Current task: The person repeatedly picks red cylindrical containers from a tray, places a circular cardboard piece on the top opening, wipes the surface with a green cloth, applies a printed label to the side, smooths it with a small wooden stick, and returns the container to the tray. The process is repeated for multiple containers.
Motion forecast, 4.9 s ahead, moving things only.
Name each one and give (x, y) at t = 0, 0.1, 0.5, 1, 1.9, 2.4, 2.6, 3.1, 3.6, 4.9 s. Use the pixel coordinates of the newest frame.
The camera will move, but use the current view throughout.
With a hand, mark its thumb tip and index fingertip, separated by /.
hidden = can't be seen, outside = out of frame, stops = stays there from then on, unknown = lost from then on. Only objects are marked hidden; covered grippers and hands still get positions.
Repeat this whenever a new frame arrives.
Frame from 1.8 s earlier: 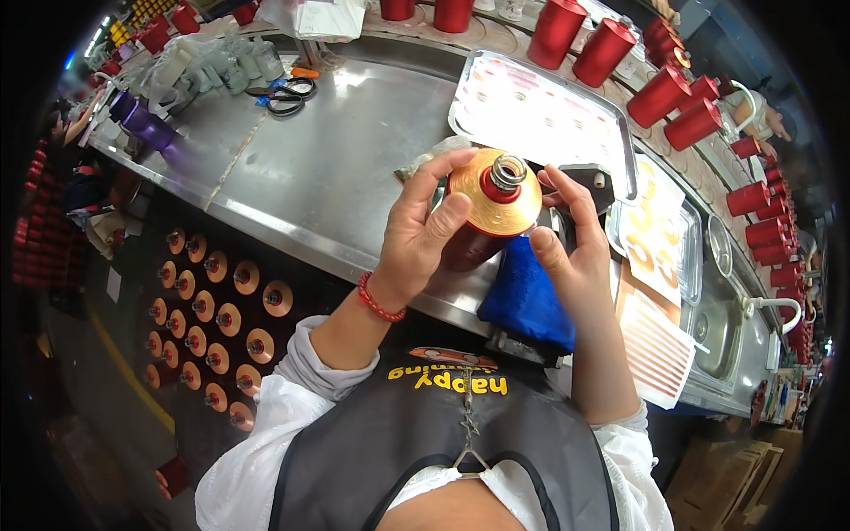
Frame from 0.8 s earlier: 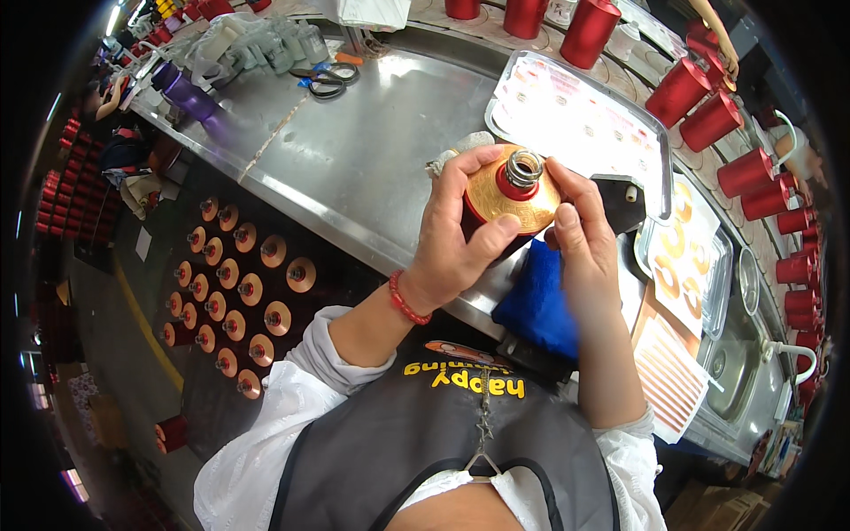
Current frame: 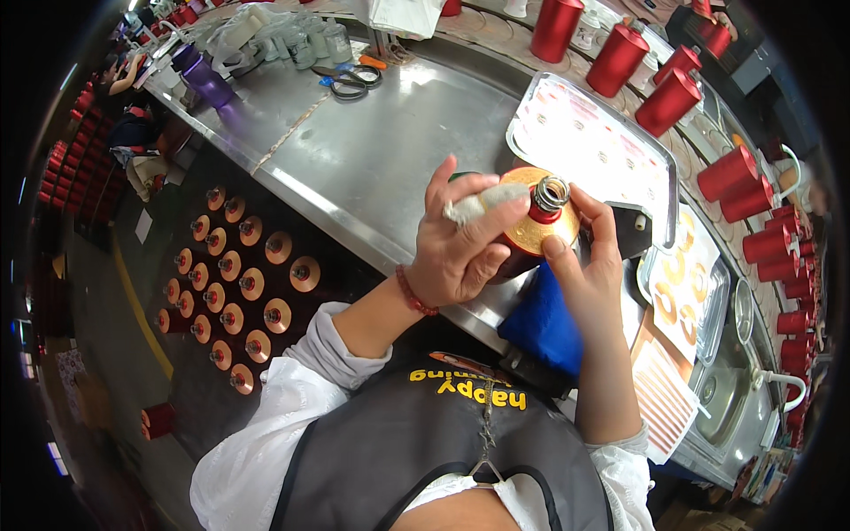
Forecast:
green plastic scraper: hidden hidden (572, 238) (591, 232) (574, 170) (576, 174) (575, 174) (562, 164) (552, 169) (543, 152)
left hand: (511, 254)/(523, 204) (510, 268)/(524, 237) (537, 273)/(509, 154) (530, 267)/(500, 151) (514, 245)/(523, 166) (523, 256)/(519, 174) (515, 258)/(530, 177) (531, 261)/(521, 176) (509, 251)/(524, 176) (521, 252)/(512, 179)
right hand: (542, 240)/(569, 193) (541, 238)/(567, 190) (574, 250)/(571, 231) (589, 216)/(595, 210) (571, 153)/(576, 134) (571, 158)/(576, 137) (573, 156)/(575, 135) (557, 149)/(560, 133) (547, 158)/(546, 138) (532, 142)/(531, 124)

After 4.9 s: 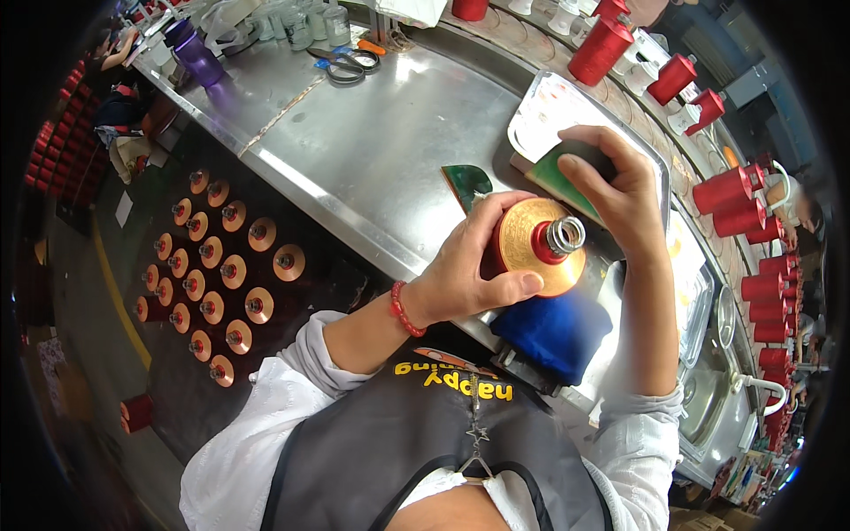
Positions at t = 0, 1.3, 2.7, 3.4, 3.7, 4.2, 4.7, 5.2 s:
red bottle with gold shoulder: (533, 250) (527, 252) (527, 248) (523, 241) (562, 262) (583, 294) (602, 297) (603, 292)
green plastic scraper: (568, 175) (586, 212) (551, 169) (535, 345) (637, 376) hidden hidden hidden
printed label decal: hidden hidden hidden hidden hidden (662, 236) (645, 179) (651, 171)
left hand: (543, 282)/(534, 199) (517, 313)/(508, 164) (519, 311)/(515, 184) (529, 297)/(495, 190) (609, 255)/(595, 190) (635, 264)/(596, 235) (613, 280)/(589, 237) (604, 286)/(584, 236)
right hand: (559, 164)/(559, 143) (594, 184)/(581, 167) (541, 161)/(542, 137) (538, 349)/(555, 341) (648, 371)/(661, 352) (680, 324)/(677, 304) (652, 160)/(647, 148) (660, 144)/(664, 144)

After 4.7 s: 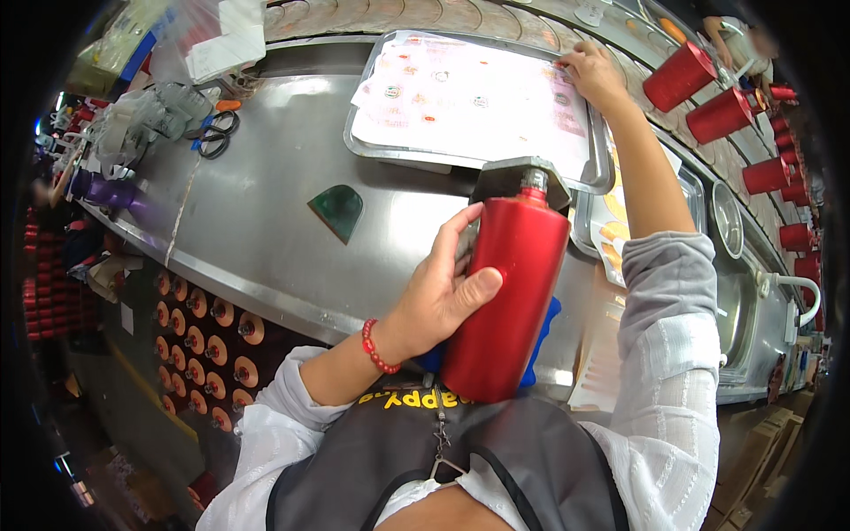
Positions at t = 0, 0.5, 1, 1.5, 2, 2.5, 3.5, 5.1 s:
printed label decal: (564, 96) (561, 85) (620, 354) (520, 305) (522, 302) (527, 299) stops
left hand: (497, 276)/(480, 212) (483, 291)/(472, 214) (486, 364)/(467, 274) (484, 392)/(476, 264) (495, 329)/(472, 225) (532, 318)/(541, 239) (489, 336)/(478, 228) (517, 346)/(541, 244)
right hand: (568, 69)/(558, 58) (564, 46)/(570, 44) (714, 219)/(723, 204) (553, 222)/(564, 214) (592, 220)/(594, 186) (538, 290)/(551, 234) (517, 320)/(538, 253) (539, 316)/(562, 238)

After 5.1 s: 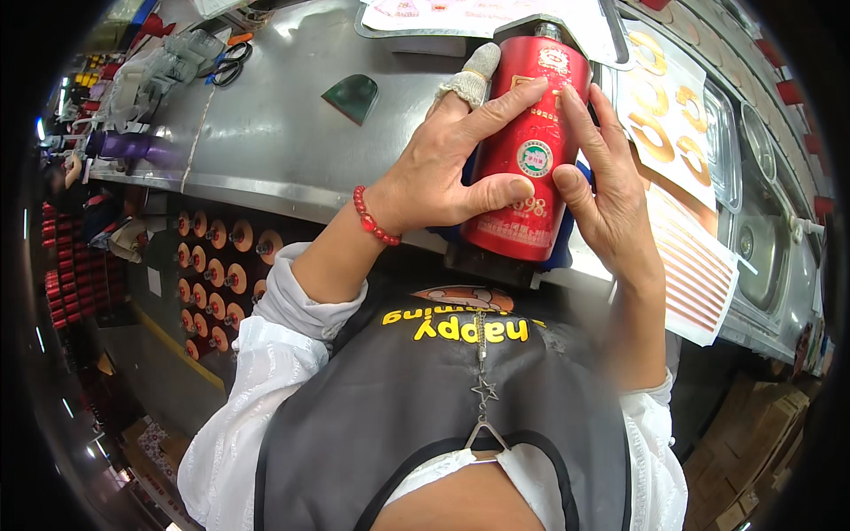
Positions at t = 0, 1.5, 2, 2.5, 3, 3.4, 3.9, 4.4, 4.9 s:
left hand: (530, 205)/(544, 91) (513, 229)/(537, 100) (515, 228)/(538, 92) (527, 181)/(551, 101) (518, 202)/(529, 94) (519, 225)/(538, 107) (518, 230)/(521, 95) (510, 240)/(527, 93) (504, 240)/(522, 87)
right hand: (552, 169)/(567, 94) (542, 232)/(578, 113) (537, 244)/(582, 106) (533, 243)/(569, 122) (544, 231)/(582, 115) (543, 231)/(584, 111) (549, 189)/(577, 105) (540, 242)/(577, 121) (541, 258)/(582, 116)

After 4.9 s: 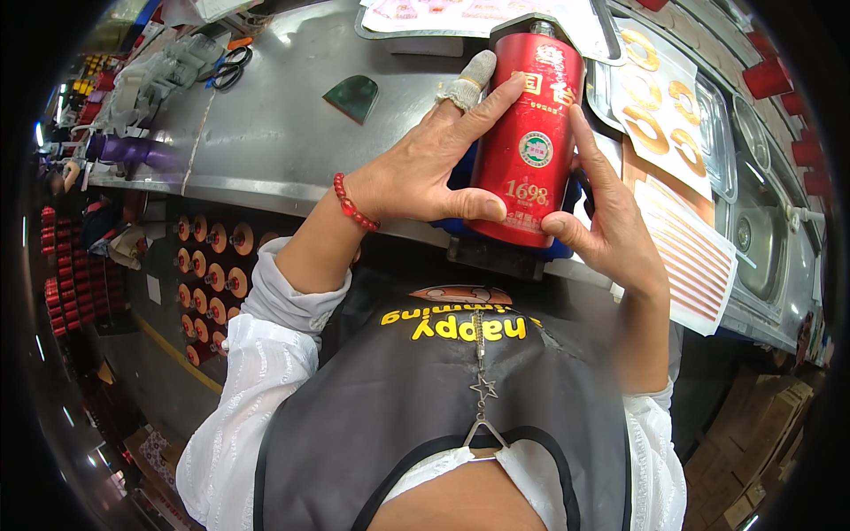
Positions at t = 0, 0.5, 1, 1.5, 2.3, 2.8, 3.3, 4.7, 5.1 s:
green plastic scraper: hidden hidden (531, 134) (603, 74) (597, 160) (595, 219) (581, 136) (656, 273) hidden
green plastic scraper: (352, 97) (352, 97) (357, 93) (352, 132) (476, 127) (434, 181) (495, 107) (453, 95) (453, 95)
printed label decal: (537, 138) (535, 136) (535, 136) (535, 136) (535, 136) (535, 136) (535, 136) (536, 124) (511, 124)
left hand: (503, 228)/(517, 81) (527, 117)/(538, 36) (355, 104)/(356, 75) (361, 125)/(352, 116) (478, 112)/(474, 90) (436, 162)/(428, 142) (487, 89)/(479, 70) (541, 283)/(560, 242) (493, 224)/(478, 133)
right hand: (540, 244)/(574, 109) (560, 195)/(593, 109) (530, 149)/(535, 121) (583, 82)/(594, 68) (598, 146)/(608, 112) (597, 207)/(603, 181) (582, 113)/(587, 91) (654, 275)/(662, 239) (693, 218)/(681, 193)

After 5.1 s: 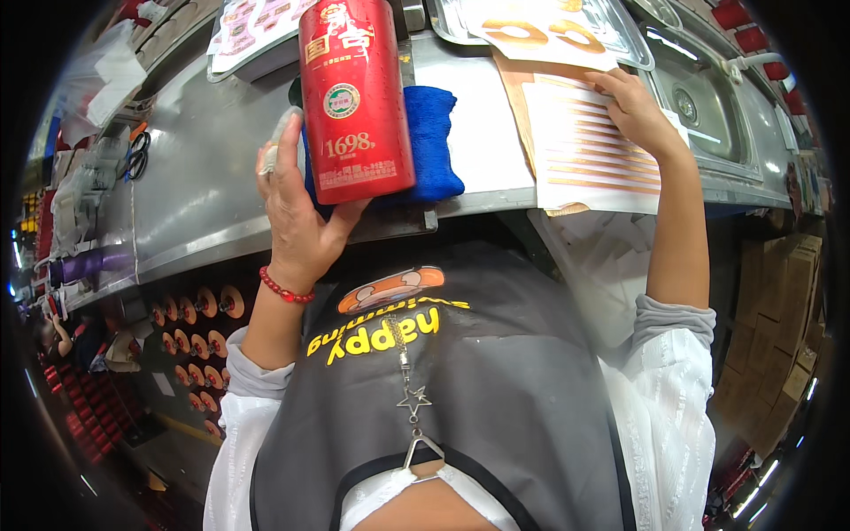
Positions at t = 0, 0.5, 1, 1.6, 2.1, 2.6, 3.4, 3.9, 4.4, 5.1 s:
printed label decal: (341, 92) (332, 93) (324, 99) (351, 91) stops
thin gold strip decal: (600, 186) (600, 186) (594, 187) (574, 199) (391, 182) (393, 180) (388, 185) (387, 186) (390, 186) (398, 181)
left hand: (373, 192)/(306, 117) (370, 190)/(298, 122) (360, 191)/(291, 128) (372, 204)/(300, 127) (347, 199)/(335, 201) (340, 190)/(331, 198) (338, 196)/(334, 200) (332, 193)/(329, 205) (340, 192)/(331, 205) (338, 192)/(335, 197)
right hand: (614, 101)/(589, 82) (589, 87)/(579, 78) (592, 207)/(588, 189) (585, 213)/(587, 208) (407, 188)/(422, 179) (398, 184)/(425, 176) (394, 185)/(428, 175) (393, 187)/(426, 177) (395, 187)/(427, 178) (397, 183)/(436, 176)

